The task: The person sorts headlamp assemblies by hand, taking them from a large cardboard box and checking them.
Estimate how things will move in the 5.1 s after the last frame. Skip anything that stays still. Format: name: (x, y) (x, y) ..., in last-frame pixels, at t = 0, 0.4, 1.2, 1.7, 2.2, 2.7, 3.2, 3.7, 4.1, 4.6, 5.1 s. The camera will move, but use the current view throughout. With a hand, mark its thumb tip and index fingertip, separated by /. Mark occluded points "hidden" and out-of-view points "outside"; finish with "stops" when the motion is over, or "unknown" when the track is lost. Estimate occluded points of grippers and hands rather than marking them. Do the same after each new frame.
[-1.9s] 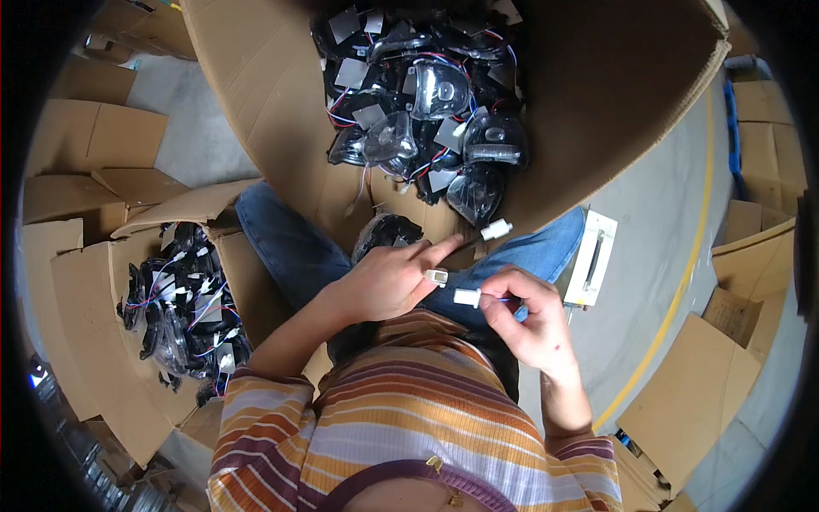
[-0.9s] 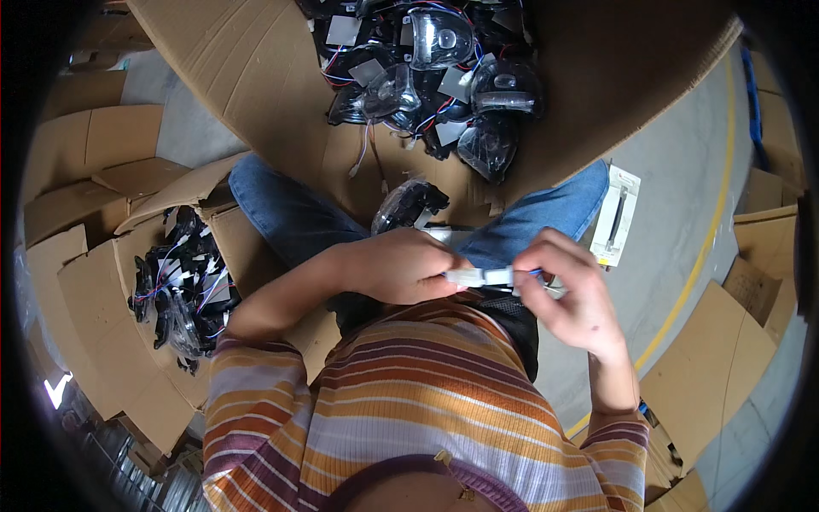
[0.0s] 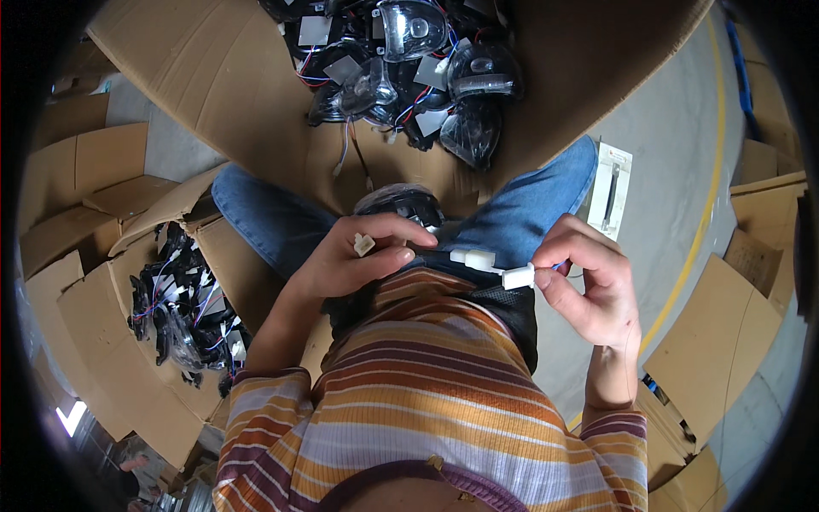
white test plug with wires: (517, 278) (517, 281) (505, 282) (513, 272) (506, 268) (496, 248) (459, 225) (457, 220) (444, 259) (479, 253) (502, 271)
black headlamp assembly with clear lens: (399, 209) (403, 208) (391, 214) (184, 285) hidden hidden hidden hidden hidden hidden hidden
black headlamp assembly with clear lens: hidden hidden hidden hidden hidden hidden (340, 88) (336, 63) (353, 179) (384, 177) (403, 218)
left hand: (406, 256)/(424, 247) (417, 255)/(431, 249) (428, 279)/(437, 272) (117, 422)/(111, 405) (221, 216)/(216, 206) (339, 83)/(344, 86) (316, 77)/(323, 84) (309, 68)/(319, 67) (321, 123)/(334, 114) (414, 221)/(426, 189) (430, 276)/(435, 284)
right hand: (539, 277)/(538, 267) (538, 281)/(538, 272) (526, 283)/(528, 278) (529, 271)/(529, 267) (523, 269)/(521, 267) (519, 251)/(516, 246) (475, 229)/(474, 226) (473, 225)/(472, 224) (466, 266)/(461, 258) (496, 260)/(495, 255) (523, 271)/(519, 261)

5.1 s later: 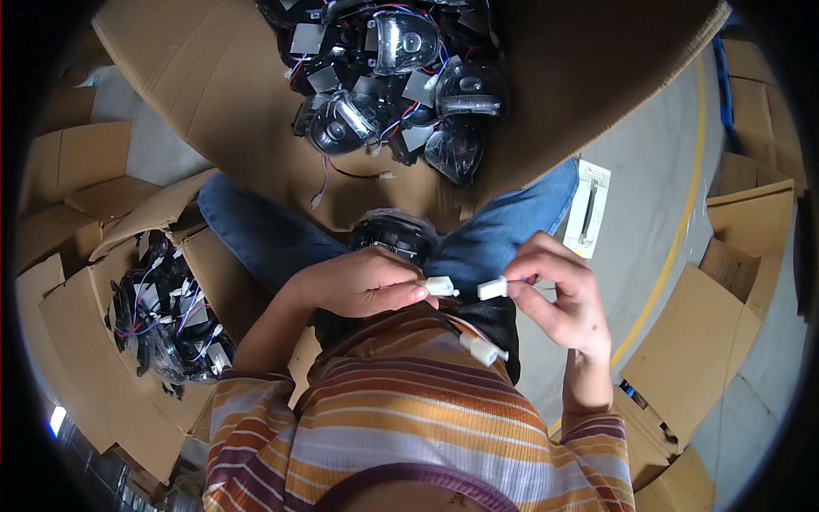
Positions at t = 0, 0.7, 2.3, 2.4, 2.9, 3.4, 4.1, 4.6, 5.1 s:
white test plug with wires: (493, 289) (469, 282) (521, 280) (493, 281) (510, 269) (518, 243) (480, 283) (448, 276) (455, 258)
black headlamp assembly with clear lens: (393, 236) (395, 242) (225, 277) (124, 334) (136, 340) stops
black headlamp assembly with clear lens: outside outside outside outside outside outside (395, 166) (356, 185) (391, 189)
left hand: (422, 293)/(425, 301) (430, 304)/(430, 317) (144, 394)/(132, 374) (97, 437)/(89, 423) (399, 29)/(410, 21) outside (396, 123)/(411, 100) (414, 231)/(426, 186) (427, 240)/(441, 205)
right hand: (513, 289)/(509, 280) (491, 286)/(489, 278) (529, 286)/(525, 285) (513, 285)/(508, 283) (524, 275)/(520, 273) (533, 251)/(527, 248) (499, 287)/(495, 283) (475, 280)/(470, 275) (478, 266)/(481, 265)

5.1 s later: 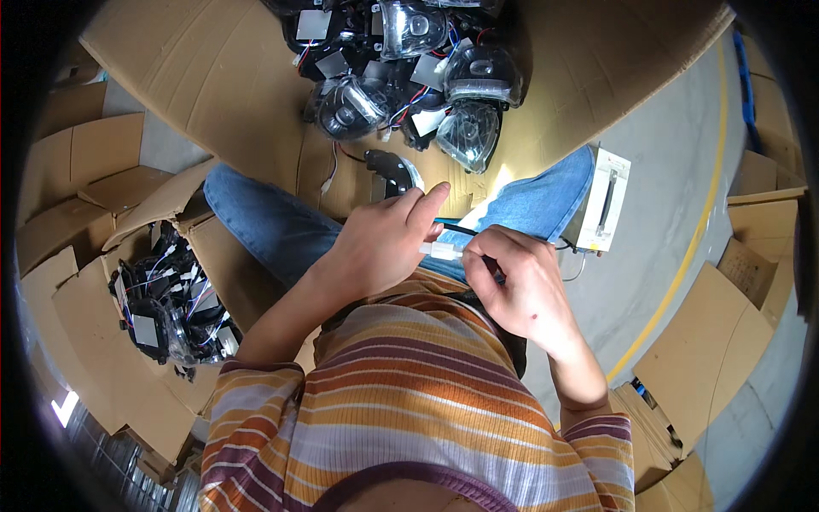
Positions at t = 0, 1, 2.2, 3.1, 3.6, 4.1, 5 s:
white test plug with wires: (453, 252) (505, 282) (488, 257) (511, 209) (506, 220) (478, 290) (481, 305)
black headlamp assembly with clear lens: (394, 177) (390, 189) (121, 289) stops
black headlamp assembly with clear lens: outside outside outside outside (283, 19) (330, 225) (400, 221)
left hand: (428, 231)/(443, 195) (419, 258)/(434, 245) (274, 99)/(288, 101) outside outside (406, 200)/(409, 161) (424, 299)/(435, 308)
right hand: (478, 262)/(480, 260) (524, 289)/(518, 291) (507, 264)/(503, 262) (523, 218)/(517, 217) (518, 222)/(518, 230) (495, 294)/(491, 293) (499, 311)/(495, 304)

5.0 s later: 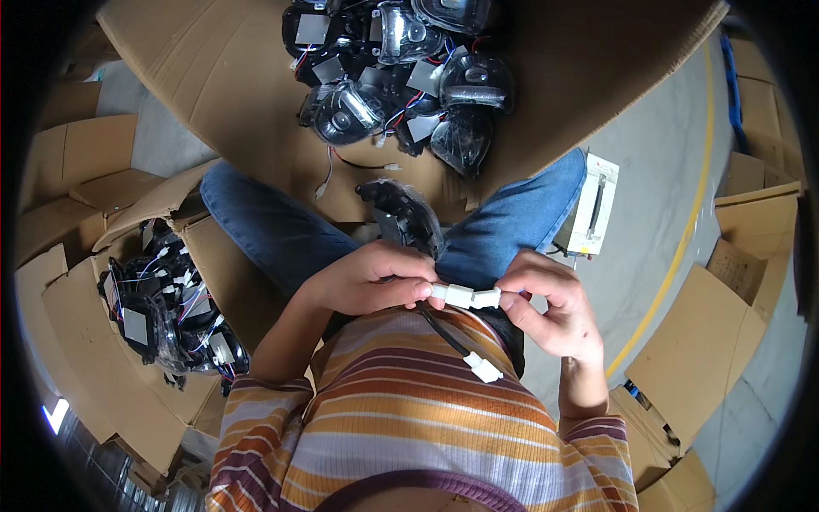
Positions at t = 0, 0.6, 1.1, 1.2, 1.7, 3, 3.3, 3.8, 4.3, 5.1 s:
white test plug with wires: (486, 298) (535, 274) (517, 284) (510, 284) (500, 277) (484, 258) (489, 239) (472, 225) (477, 241) (467, 278)
black headlamp assembly with clear lens: (403, 218) (392, 213) (382, 204) (383, 203) (369, 183) (216, 384) stops
black headlamp assembly with clear lens: (312, 32) (312, 32) (312, 32) (312, 32) (312, 32) (312, 32) (319, 40) (313, 48) (309, 76) (369, 181)
left hand: (430, 293)/(440, 303) (413, 276)/(427, 269) (405, 266)/(419, 253) (406, 267)/(422, 254) (397, 267)/(418, 249) (289, 75)/(294, 80) (312, 58)/(320, 65) (306, 54)/(311, 57) (298, 76)/(310, 74) (414, 213)/(429, 202)
right hand: (504, 303)/(501, 296) (545, 282)/(541, 277) (532, 287)/(529, 279) (524, 287)/(521, 281) (520, 281)/(516, 284) (499, 264)/(496, 261) (500, 247)/(498, 243) (487, 232)/(483, 229) (488, 243)/(482, 242) (485, 281)/(481, 273)

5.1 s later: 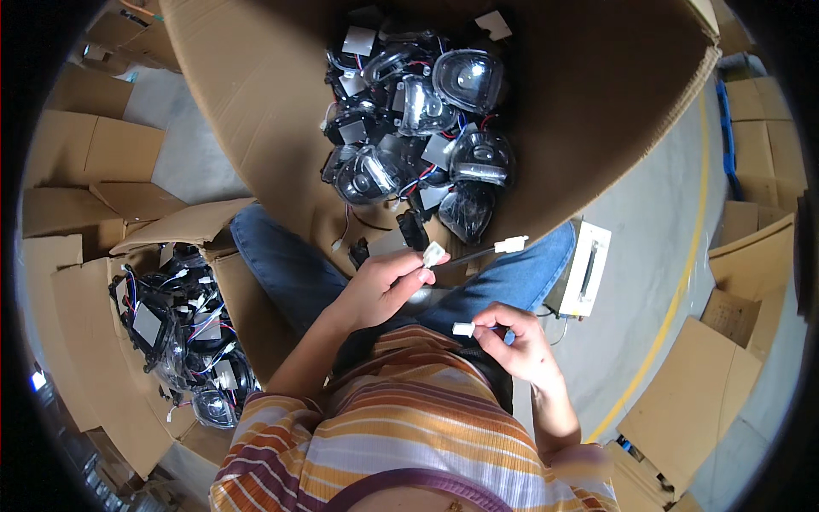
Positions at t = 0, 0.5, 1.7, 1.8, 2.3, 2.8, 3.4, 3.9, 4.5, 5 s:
white test plug with wires: (463, 329) (474, 304) (507, 326) (507, 323) (499, 317) (489, 292) (517, 290) (489, 304) (521, 305) (525, 296)
black headlamp assembly with clear lens: (389, 243) (424, 245) (403, 242) (404, 240) (414, 235) (390, 215) (378, 230) (161, 335) hidden hidden
left hand: (424, 273)/(436, 265) (430, 295)/(446, 280) (420, 287)/(433, 275) (420, 288)/(433, 276) (424, 285)/(436, 275) (406, 267)/(424, 256) (311, 279)/(312, 259) (134, 312)/(112, 299) (488, 191)/(501, 165) (477, 165)/(498, 152)
right hand: (478, 332)/(475, 325) (494, 310)/(490, 302) (519, 327)/(520, 320) (519, 326)/(520, 318) (507, 321)/(509, 318) (502, 298)/(506, 300) (524, 296)/(524, 295) (506, 307)/(504, 307) (531, 311)/(531, 311) (534, 301)/(535, 301)

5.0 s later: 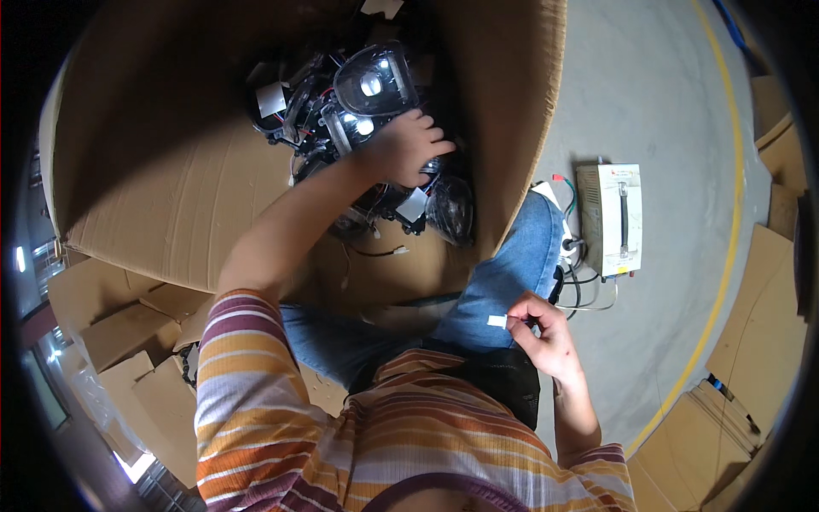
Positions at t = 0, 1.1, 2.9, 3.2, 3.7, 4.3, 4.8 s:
white test plug with wires: (498, 321) (511, 336) (425, 342) (423, 327) (457, 382) (440, 382) (438, 358)
black headlamp assembly with clear lens: (416, 156) (405, 208) (344, 303) (351, 288) (358, 320) (368, 327) (370, 323)
left hand: (425, 172)/(443, 146) (380, 173)/(387, 175) (382, 319)/(392, 301) (377, 304)/(385, 285) (378, 338)/(387, 331) (379, 353)/(389, 345) (390, 352)/(400, 344)
right hand: (512, 324)/(511, 325) (521, 339)/(522, 339) (438, 349)/(444, 356) (442, 340)/(441, 342) (472, 386)/(466, 383) (455, 387)/(449, 381) (453, 369)/(455, 365)

